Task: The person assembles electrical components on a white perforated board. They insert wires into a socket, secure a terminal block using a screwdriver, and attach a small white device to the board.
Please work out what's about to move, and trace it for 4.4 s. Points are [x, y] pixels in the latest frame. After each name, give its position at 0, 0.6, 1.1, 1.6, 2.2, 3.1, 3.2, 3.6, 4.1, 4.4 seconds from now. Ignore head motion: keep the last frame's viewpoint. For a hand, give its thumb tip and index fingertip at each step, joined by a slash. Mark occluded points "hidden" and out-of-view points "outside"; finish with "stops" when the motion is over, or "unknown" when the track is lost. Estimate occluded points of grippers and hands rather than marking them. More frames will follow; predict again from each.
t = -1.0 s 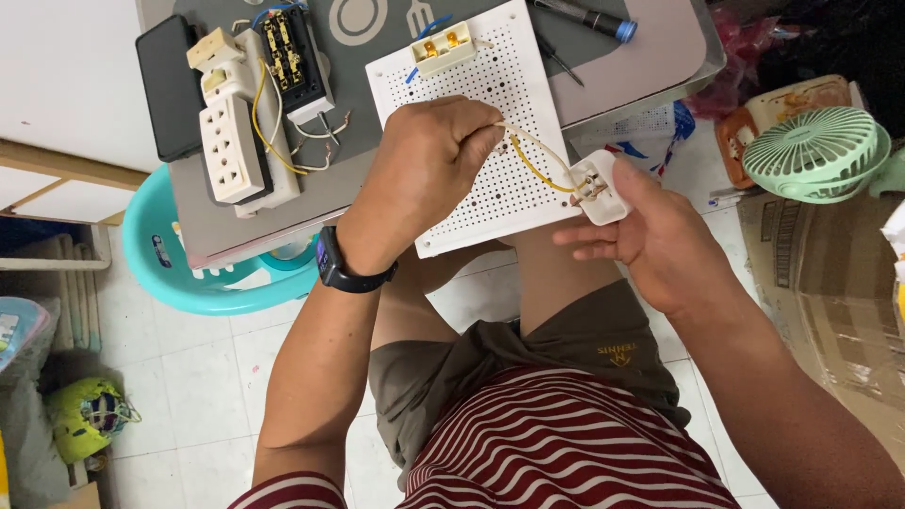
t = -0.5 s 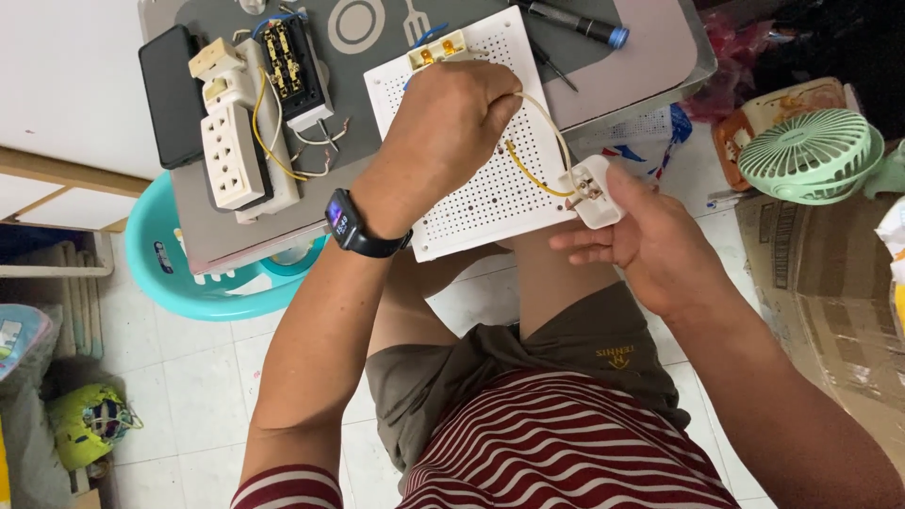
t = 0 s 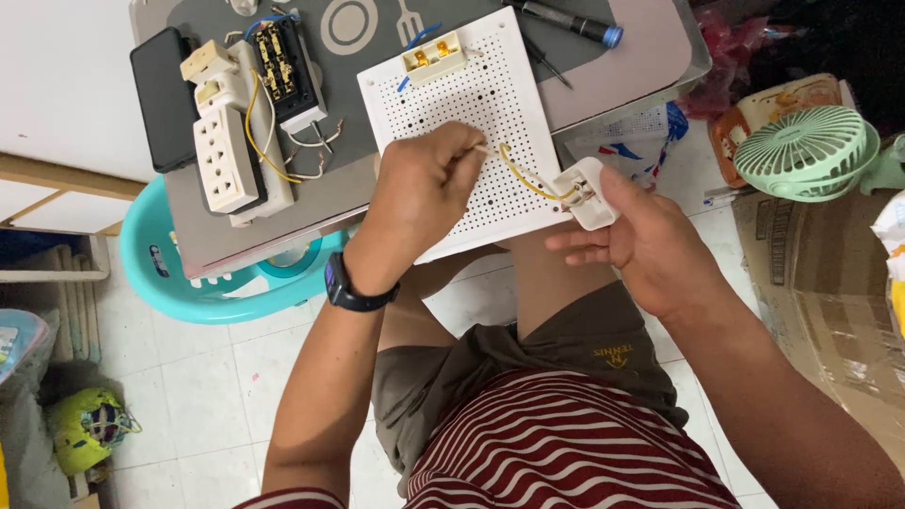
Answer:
small white switch with green rocker and wires: [588, 194] [583, 190] [582, 189] [583, 186] [559, 166] [466, 104] [459, 101] [481, 116] [479, 115] [495, 137]
left hand: [478, 150]/[477, 167] [482, 151]/[492, 139] [482, 148]/[487, 144] [473, 176]/[480, 137] [579, 198]/[554, 160] [470, 109]/[459, 58] [442, 85]/[450, 57] [460, 97]/[475, 66] [473, 117]/[473, 74] [503, 165]/[502, 110]
right hand: [606, 171]/[563, 182] [600, 170]/[557, 169] [600, 166]/[554, 171] [602, 164]/[563, 164] [606, 165]/[558, 191] [557, 186]/[562, 153] [562, 182]/[561, 155] [555, 173]/[542, 169] [518, 201]/[515, 211] [518, 187]/[518, 183]

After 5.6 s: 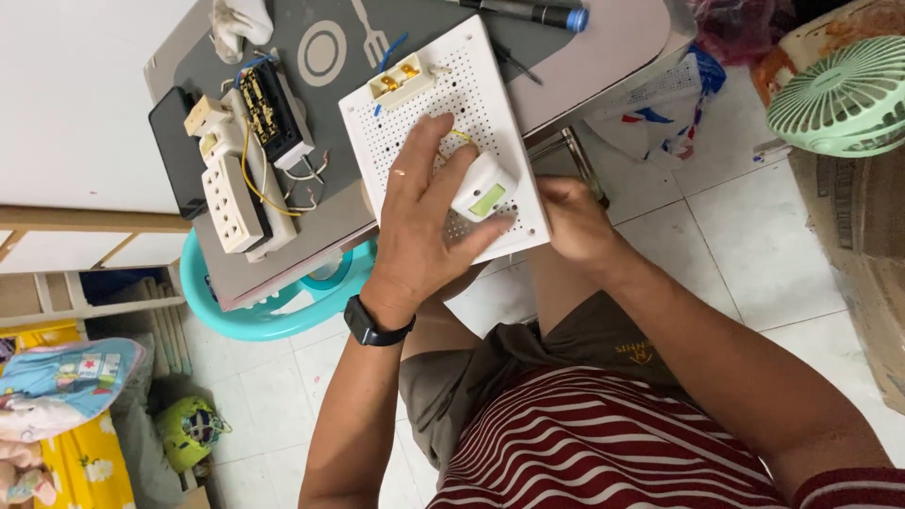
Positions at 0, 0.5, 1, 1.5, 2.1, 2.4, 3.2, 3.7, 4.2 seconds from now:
small white switch with green rocker and wires: [484, 191] [463, 156] [451, 153] [428, 146] [436, 144] [448, 139] [469, 160] [461, 163] [458, 162]
left hand: [513, 214]/[475, 145] [478, 184]/[455, 147] [452, 177]/[451, 157] [415, 159]/[425, 174] [416, 156]/[431, 167] [433, 156]/[446, 139] [467, 190]/[448, 136] [459, 196]/[449, 135] [462, 197]/[442, 142]
right hand: [511, 187]/[501, 194] [526, 182]/[498, 188] [516, 185]/[501, 161] [506, 200]/[508, 211] [514, 192]/[506, 198] [519, 196]/[521, 197] [556, 172]/[559, 146] [474, 188]/[465, 131] [476, 172]/[474, 118]

